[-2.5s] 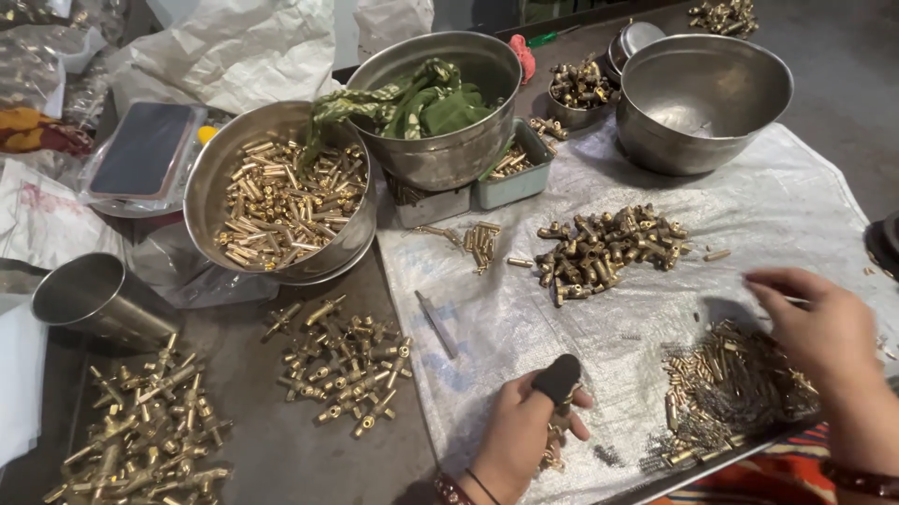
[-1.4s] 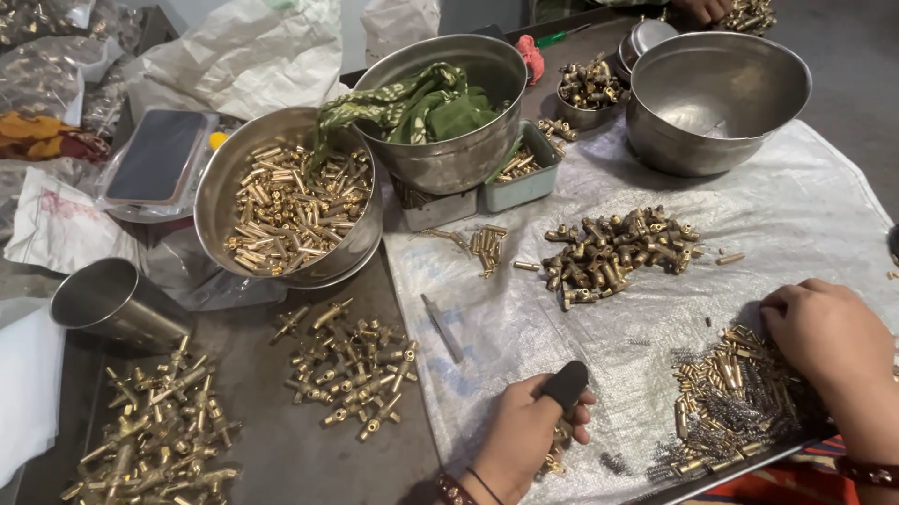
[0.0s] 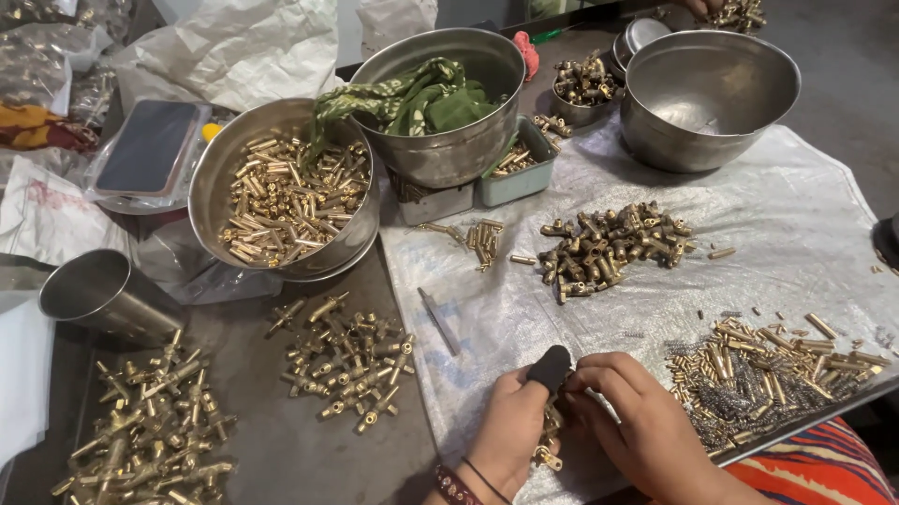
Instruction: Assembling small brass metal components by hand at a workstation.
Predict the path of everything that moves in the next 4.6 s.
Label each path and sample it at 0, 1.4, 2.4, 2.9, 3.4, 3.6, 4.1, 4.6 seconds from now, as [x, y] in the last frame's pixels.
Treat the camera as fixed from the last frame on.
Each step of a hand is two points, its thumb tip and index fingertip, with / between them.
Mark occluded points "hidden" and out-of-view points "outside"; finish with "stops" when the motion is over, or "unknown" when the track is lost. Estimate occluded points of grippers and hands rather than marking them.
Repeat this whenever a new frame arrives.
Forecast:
brass valve body: [549, 428] [422, 345] hidden hidden hidden hidden hidden hidden
heap of dark brass valve bodies: [611, 248] [611, 248] [622, 251] [596, 258] [579, 273] stops
brass valve body: hidden hidden hidden hidden hidden [635, 329] [540, 352] [554, 385]
left hand: [553, 361]/[568, 382] [438, 337]/[430, 319] [586, 399]/[594, 385] [557, 356]/[537, 329] [520, 335]/[545, 328] [539, 351]/[559, 349] [571, 380]/[559, 332] [553, 397]/[566, 365]
right hand: [579, 405]/[576, 384] [603, 411]/[598, 392] [675, 229]/[693, 209] [641, 237]/[633, 231] [656, 308]/[652, 286] [644, 333]/[651, 312] [603, 380]/[596, 355] [598, 396]/[601, 375]

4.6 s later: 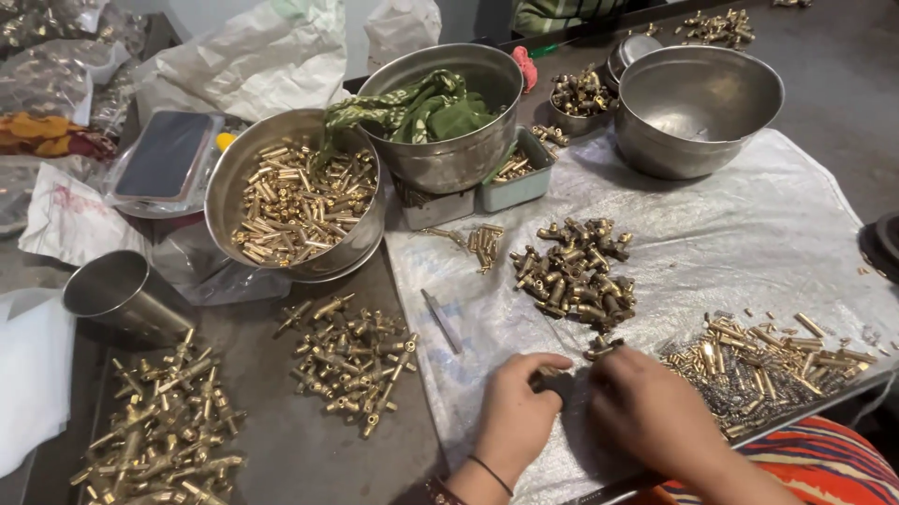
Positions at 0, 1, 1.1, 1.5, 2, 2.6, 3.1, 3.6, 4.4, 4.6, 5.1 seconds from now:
brass valve body: [549, 380] [579, 388] [580, 390] [575, 388] [584, 397] [577, 408] [569, 398] [550, 386] [556, 376] [561, 380] [578, 402]
small brass pin: hidden [729, 333] [724, 327] [670, 351] [599, 384] hidden hidden hidden hidden hidden hidden
left hand: [548, 391]/[560, 361] [592, 410]/[605, 386] [593, 410]/[605, 387] [577, 418]/[599, 383] [591, 420]/[602, 405] [586, 400]/[600, 407] [571, 396]/[590, 402] [539, 343]/[562, 383] [545, 352]/[567, 365] [550, 353]/[572, 366] [573, 379]/[589, 396]
right hand: [591, 391]/[594, 370] [734, 343]/[737, 326] [727, 340]/[731, 321] [687, 335]/[680, 309] [621, 379]/[601, 366] [669, 333]/[662, 314] [715, 324]/[718, 318] [677, 325]/[677, 313] [578, 385]/[579, 363] [584, 389]/[582, 368] [600, 420]/[599, 403]

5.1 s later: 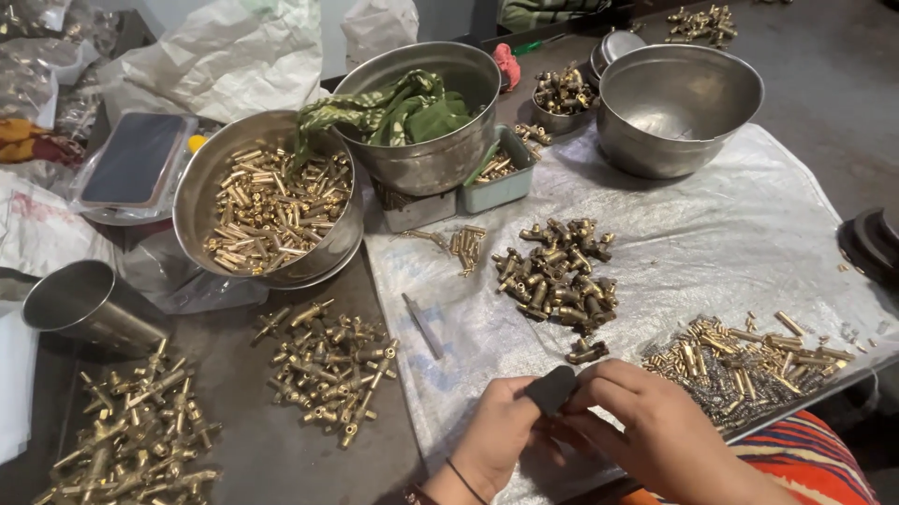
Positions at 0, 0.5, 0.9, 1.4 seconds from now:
right hand: [581, 429]/[579, 410] [580, 423]/[578, 402] [576, 415]/[578, 391] [570, 408]/[564, 414]

